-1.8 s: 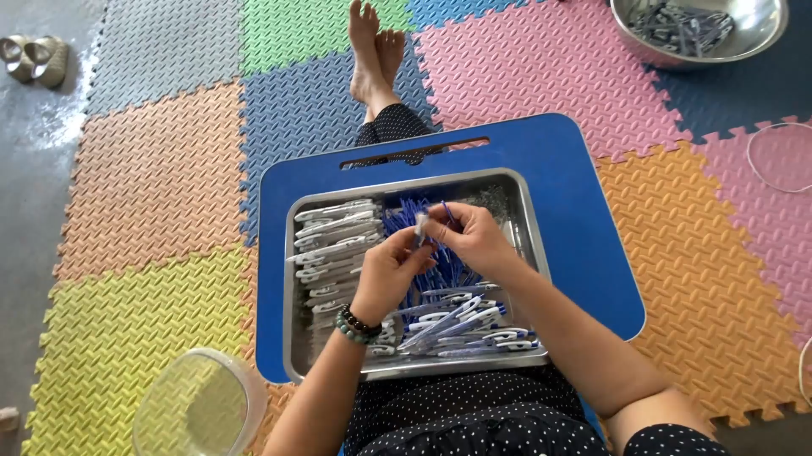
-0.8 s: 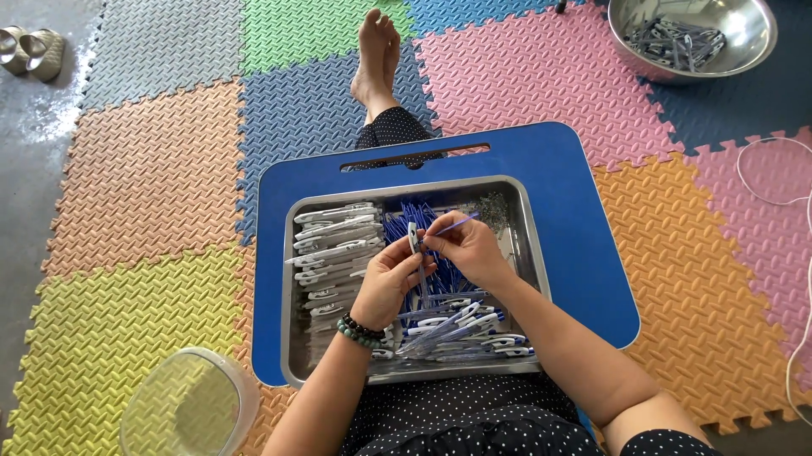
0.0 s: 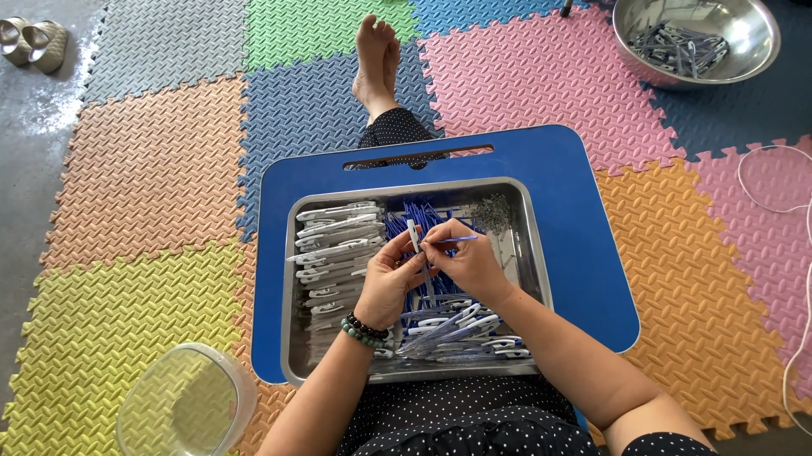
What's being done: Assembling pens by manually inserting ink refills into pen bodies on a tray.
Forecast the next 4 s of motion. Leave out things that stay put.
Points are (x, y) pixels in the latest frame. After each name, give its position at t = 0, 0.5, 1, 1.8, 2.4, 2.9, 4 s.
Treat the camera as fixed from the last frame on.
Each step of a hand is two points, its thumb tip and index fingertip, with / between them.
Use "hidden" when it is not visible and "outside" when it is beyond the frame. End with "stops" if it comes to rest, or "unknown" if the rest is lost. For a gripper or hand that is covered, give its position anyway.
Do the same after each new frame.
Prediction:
white and clear pen body: (422, 261) (421, 260) (422, 262) (411, 254) (432, 271) (424, 274) (391, 276)
blue ink refill: (452, 239) (445, 257) (452, 245) (445, 208) hidden hidden hidden
left hand: (424, 253)/(418, 228) (422, 252)/(415, 226) (421, 253)/(415, 227) (411, 248)/(403, 222) (436, 274)/(438, 247) (426, 271)/(420, 226) (399, 251)/(408, 244)
right hand: (423, 248)/(429, 242) (419, 252)/(421, 250) (419, 249)/(430, 246) (430, 247)/(430, 206) (436, 219)/(443, 234) (452, 211)/(446, 220) (453, 211)/(441, 214)

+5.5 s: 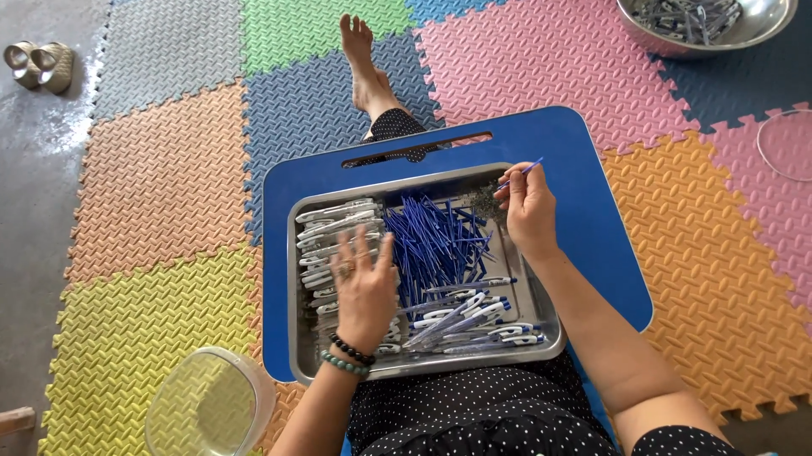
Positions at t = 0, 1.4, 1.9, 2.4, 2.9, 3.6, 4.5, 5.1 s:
white and clear pen body: hidden (414, 258) (416, 258) (418, 258) (404, 253) (434, 287) (395, 274) (389, 274)
blue ink refill: (519, 175) (455, 230) (453, 234) (446, 257) (463, 229) (487, 191) hidden hidden
left hand: (385, 271)/(391, 239) (422, 256)/(411, 223) (426, 257)/(410, 224) (429, 257)/(411, 227) (409, 249)/(397, 222) (444, 292)/(447, 260) (404, 248)/(416, 251) (397, 247)/(408, 249)
right hand: (518, 171)/(507, 176) (419, 245)/(424, 236) (420, 248)/(423, 240) (420, 253)/(417, 250) (426, 259)/(421, 212) (507, 171)/(490, 171) (434, 232)/(427, 238) (436, 226)/(423, 228)

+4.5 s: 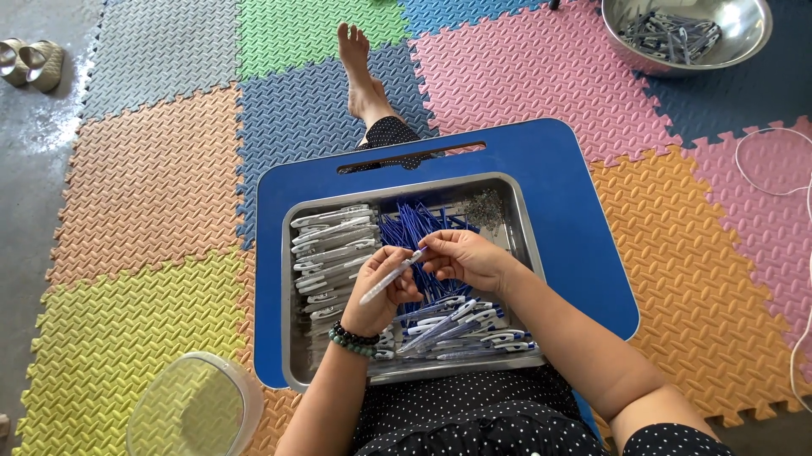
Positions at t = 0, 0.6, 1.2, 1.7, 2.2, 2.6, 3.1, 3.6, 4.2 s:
white and clear pen body: (391, 277) (385, 277) (371, 277) (350, 301) (328, 310) stops
white and clear pen body: hidden hidden hidden hidden hidden hidden (431, 278) (417, 278) (408, 255)
blue ink refill: hidden (433, 233) (491, 188) (511, 185) (508, 187) (509, 186) (513, 182) (473, 202) (449, 234)
left hand: (398, 253)/(410, 255) (392, 252)/(402, 254) (354, 253)/(357, 248) (333, 293)/(320, 288) (441, 308)/(432, 310) (439, 312)/(435, 303) (429, 273)/(436, 244) (416, 266)/(423, 241) (412, 258)/(403, 229)
right hand: (429, 237)/(421, 243) (431, 231)/(417, 233) (486, 186)/(476, 191) (502, 186)/(497, 185) (499, 191)/(495, 189) (499, 191)/(494, 189) (493, 188)/(495, 184) (450, 212)/(449, 206) (413, 245)/(419, 240)

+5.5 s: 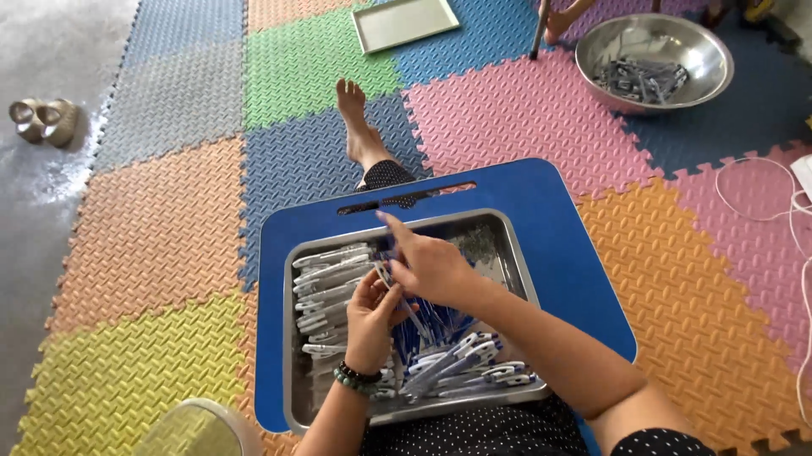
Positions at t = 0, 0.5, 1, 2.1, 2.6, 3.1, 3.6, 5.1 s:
white and clear pen body: (398, 296) (421, 307) (427, 311) (400, 317) (392, 323) (377, 316) (342, 333) hidden
blue ink refill: hidden hidden hidden hidden (422, 271) (438, 252) (499, 221) (501, 219)
left hand: (397, 287)/(387, 268) (430, 306)/(426, 279) (434, 310)/(434, 287) (404, 292)/(416, 293) (397, 294)/(408, 290) (382, 288)/(393, 286) (320, 321)/(309, 310) (436, 307)/(432, 285)
right hand: (394, 266)/(383, 216) (412, 271)/(416, 281) (423, 263)/(421, 272) (415, 271)/(403, 281) (420, 266)/(410, 273) (438, 244)/(428, 251) (493, 220)/(488, 223) (476, 231)/(485, 223)

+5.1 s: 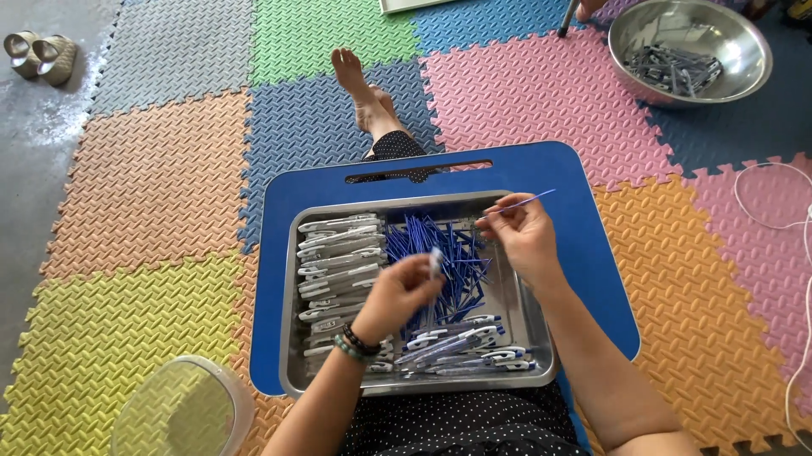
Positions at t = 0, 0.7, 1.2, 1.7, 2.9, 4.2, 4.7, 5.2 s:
white and clear pen body: (433, 279) (414, 277) (417, 277) (414, 279) (432, 311) (365, 278) (343, 324) (337, 315)
blue ink refill: (519, 203) (451, 260) (441, 286) hidden (474, 231) hidden hidden hidden
left hand: (441, 288)/(439, 265) (426, 279)/(412, 248) (425, 278)/(410, 252) (419, 275)/(408, 249) (439, 312)/(437, 263) (356, 262)/(341, 243) (326, 314)/(316, 315) (460, 345)/(458, 328)
right hand: (491, 214)/(502, 206) (419, 270)/(427, 265) (419, 277)/(415, 275) (433, 263)/(425, 238) (493, 207)/(477, 211) (509, 201)/(509, 209) stops

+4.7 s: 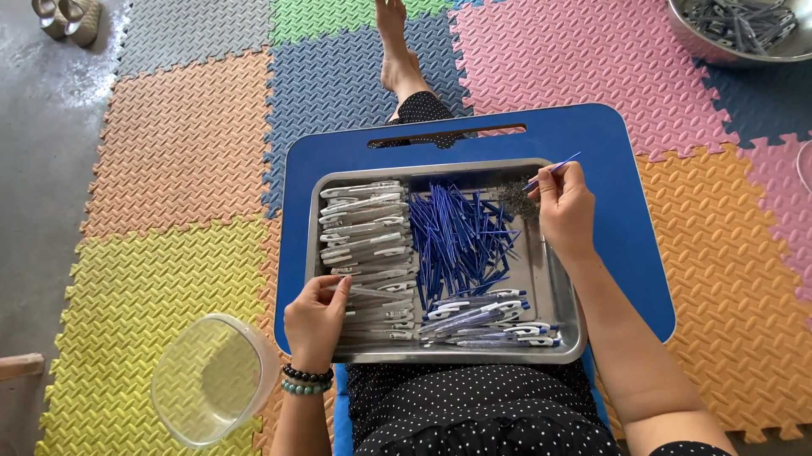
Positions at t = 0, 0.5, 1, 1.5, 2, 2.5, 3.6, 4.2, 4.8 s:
white and clear pen body: hidden hidden hidden (454, 244) (445, 238) (446, 240) (454, 258) (458, 281) (448, 274)
blue ink refill: (551, 171) (551, 168) (549, 168) (558, 167) (486, 214) (483, 219) hidden (504, 196) hidden
left hand: (349, 281)/(339, 282) (484, 318)/(483, 301) (488, 318)/(491, 306) (454, 240)/(455, 218) (450, 242)/(441, 211) (451, 245)/(439, 214) (460, 263)/(457, 229) (463, 290)/(474, 253) (455, 269)/(464, 246)
right hand: (548, 168)/(544, 176) (544, 168)/(540, 177) (544, 170)/(538, 175) (543, 169)/(549, 167) (451, 225)/(459, 221) (448, 229)/(455, 226) (465, 203)/(460, 220) (523, 173)/(505, 177) (472, 205)/(464, 214)

